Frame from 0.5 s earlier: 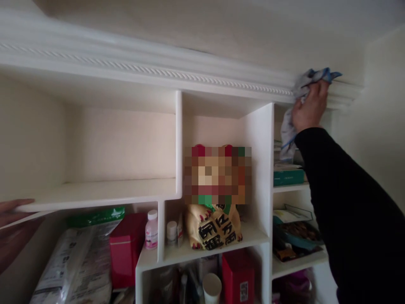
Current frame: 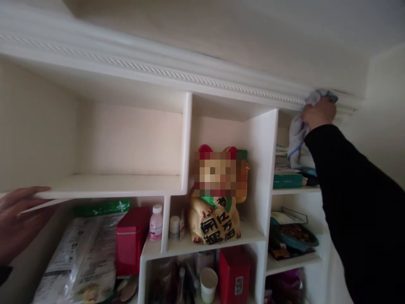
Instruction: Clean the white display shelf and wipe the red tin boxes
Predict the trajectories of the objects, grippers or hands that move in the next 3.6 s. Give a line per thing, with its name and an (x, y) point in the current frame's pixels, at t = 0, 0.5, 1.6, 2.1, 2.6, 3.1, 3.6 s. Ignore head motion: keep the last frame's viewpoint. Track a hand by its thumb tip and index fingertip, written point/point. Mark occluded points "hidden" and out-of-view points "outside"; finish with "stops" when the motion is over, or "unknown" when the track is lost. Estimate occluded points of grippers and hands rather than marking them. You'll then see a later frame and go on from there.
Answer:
gray cleaning cloth with blue trim: (305, 121) (219, 102) outside (4, 155) (13, 147) (22, 140) (0, 203)
orange and white flat packet: hidden (54, 204) (74, 207) (72, 206) (72, 207) (58, 222) outside
right hand: (307, 108)/(317, 101) (211, 101)/(210, 93) outside outside unknown

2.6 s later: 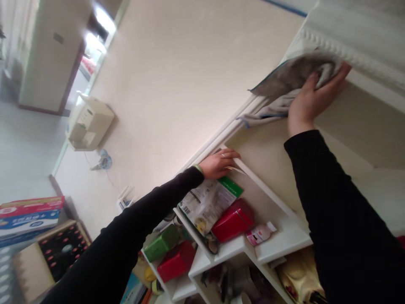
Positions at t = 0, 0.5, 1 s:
gray cleaning cloth with blue trim: (244, 113) (251, 110) (226, 146)
orange and white flat packet: (235, 170) (234, 177) (217, 150)
left hand: (228, 168)/(235, 169) (224, 175)/(228, 176) (217, 163)/(206, 152)

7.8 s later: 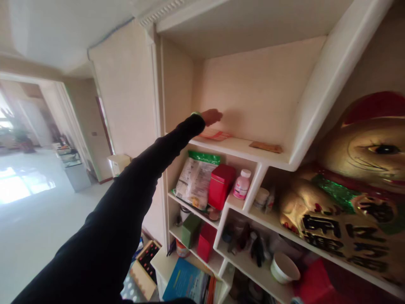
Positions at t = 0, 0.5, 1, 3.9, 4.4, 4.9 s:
orange and white flat packet: (216, 136) (216, 136) (216, 136) (183, 121) stops

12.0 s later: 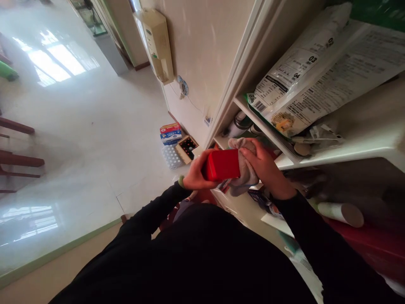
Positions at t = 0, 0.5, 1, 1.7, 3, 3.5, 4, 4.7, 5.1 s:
gray cleaning cloth with blue trim: (244, 171) (247, 169) (246, 176) (249, 191) (259, 172) (268, 167) (246, 170) (252, 173) (244, 177)
red rectangular tin box: (223, 165) (225, 162) (226, 158) (224, 145) (238, 151) (240, 155) (237, 155) (237, 172) (232, 170)
left hand: (224, 184)/(218, 151) (223, 182)/(219, 149) (226, 180)/(221, 146) (225, 170)/(213, 136) (238, 173)/(228, 140) (239, 174)/(231, 142) (240, 176)/(233, 145) (236, 187)/(241, 157) (232, 186)/(237, 157)
right hand: (240, 148)/(241, 142) (242, 148)/(244, 143) (248, 148)/(249, 142) (250, 172)/(251, 164) (260, 168)/(255, 153) (268, 172)/(259, 160) (247, 178)/(240, 167) (245, 172)/(241, 172) (242, 176)/(235, 175)

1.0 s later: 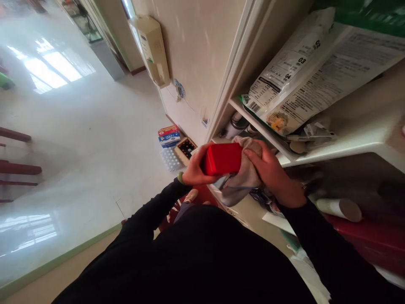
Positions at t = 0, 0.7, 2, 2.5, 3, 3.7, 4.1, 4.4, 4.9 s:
gray cleaning cloth with blue trim: (244, 176) (247, 191) (256, 171) (265, 166) (244, 170) (250, 173) (242, 177) (241, 171) (239, 174)
red rectangular tin box: (223, 159) (221, 146) (235, 152) (237, 155) (234, 156) (235, 172) (230, 170) stops
left hand: (224, 181)/(218, 147) (223, 170)/(210, 137) (236, 173)/(225, 141) (237, 174)/(228, 143) (239, 176)/(230, 145) (235, 187)/(238, 158) (231, 186)/(234, 158) (233, 188)/(236, 157) (230, 185)/(233, 156)
right hand: (245, 148)/(246, 143) (247, 172)/(248, 163) (257, 168)/(252, 153) (265, 171)/(256, 160) (245, 178)/(238, 167) (243, 172)/(239, 172) (239, 176)/(233, 175) (239, 173)/(233, 170) (235, 175)/(229, 172)

